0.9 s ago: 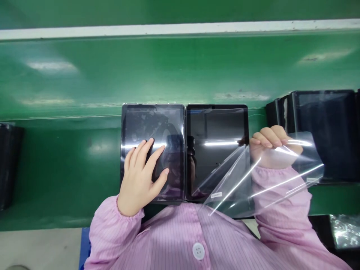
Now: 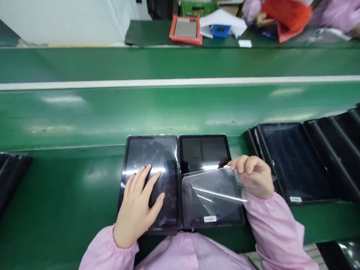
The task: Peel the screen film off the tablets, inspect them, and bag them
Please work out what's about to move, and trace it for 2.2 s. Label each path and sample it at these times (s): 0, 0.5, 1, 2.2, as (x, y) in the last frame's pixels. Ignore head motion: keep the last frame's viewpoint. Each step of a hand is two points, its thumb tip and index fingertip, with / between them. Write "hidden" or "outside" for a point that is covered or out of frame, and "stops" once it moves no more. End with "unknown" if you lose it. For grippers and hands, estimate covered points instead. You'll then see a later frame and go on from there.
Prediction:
black tablet: (150, 182) (149, 186) (148, 191) (157, 182)
black tablet: (209, 180) (209, 186) (209, 182) (159, 187)
clear screen film: (214, 195) (209, 185) (209, 183) hidden
right hand: (243, 172)/(248, 175) (227, 167)/(229, 156) (226, 162)/(229, 157) (175, 162)/(174, 151)

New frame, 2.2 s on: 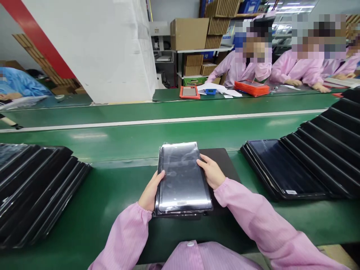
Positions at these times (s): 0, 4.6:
black tablet: (182, 177) (180, 158)
black tablet: (183, 182) (193, 159)
right hand: (195, 159)/(192, 155) (191, 165)/(186, 144)

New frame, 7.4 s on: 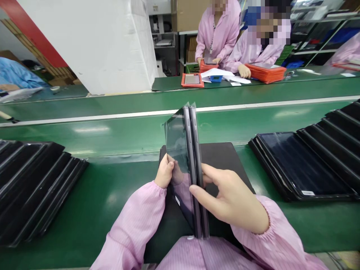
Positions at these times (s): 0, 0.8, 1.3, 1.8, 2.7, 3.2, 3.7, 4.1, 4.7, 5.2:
black tablet: (182, 168) (184, 162) (183, 165) (184, 166) (183, 162) (182, 155) (183, 153) (184, 153) (185, 157) (185, 157)
black tablet: (199, 170) (203, 164) (205, 167) (206, 168) (204, 163) (209, 158) (211, 157) (211, 158) stops
right hand: (191, 186)/(190, 183) (201, 161)/(212, 178) (199, 181)/(203, 186) (199, 192)/(199, 185) (201, 181)/(194, 181) (213, 178)/(214, 178) (216, 178)/(216, 179) (214, 177)/(221, 178) (214, 171)/(214, 174) (210, 174)/(213, 174)

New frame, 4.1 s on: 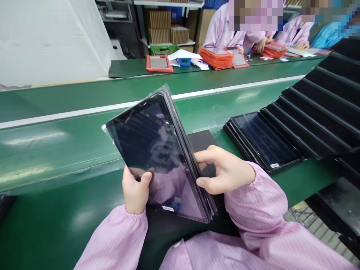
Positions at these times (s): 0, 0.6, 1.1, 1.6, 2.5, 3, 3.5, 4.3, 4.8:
black tablet: (156, 155) (160, 160) (160, 159) (162, 160) (154, 198) (157, 208) (173, 209) (189, 209) (194, 217)
black tablet: (191, 155) (190, 159) (191, 158) (192, 160) (171, 192) (171, 204) (186, 207) (207, 207) (213, 215)
right hand: (198, 181)/(206, 180) (196, 173)/(197, 176) (193, 179)/(196, 175) (196, 176)/(202, 174) (162, 243)/(146, 170) (161, 229)/(157, 158) (181, 135)/(176, 90) (198, 139)/(193, 96) (201, 157)/(194, 97)

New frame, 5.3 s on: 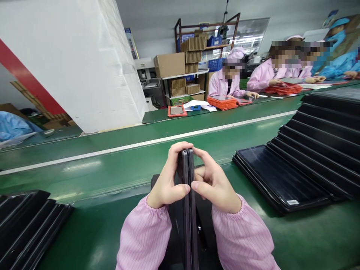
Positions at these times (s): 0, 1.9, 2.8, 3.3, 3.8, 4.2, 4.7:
black tablet: (185, 208) (180, 185) (180, 184) (177, 190) (181, 200) (178, 194) (178, 196)
black tablet: (193, 208) (192, 174) (190, 175) (187, 184) (192, 196) (190, 191) (190, 192)
right hand: (189, 181)/(186, 149) (196, 218)/(186, 159) (188, 216)/(179, 156) (189, 234)/(177, 164) (198, 256)/(183, 174) (194, 238)/(178, 166) (187, 262)/(180, 168)

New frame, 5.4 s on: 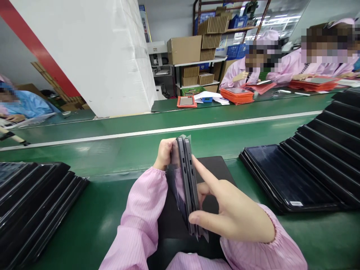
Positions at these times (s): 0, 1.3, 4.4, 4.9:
black tablet: (182, 187) (181, 202) (169, 185) (169, 189)
black tablet: (193, 186) (195, 204) (176, 180) (175, 185)
left hand: (170, 140)/(177, 152) (171, 151)/(178, 160) (151, 146)/(159, 152) (148, 146)/(156, 152)
right hand: (188, 216)/(190, 154) (187, 231)/(186, 160) (195, 220)/(176, 195) (193, 230)/(176, 204)

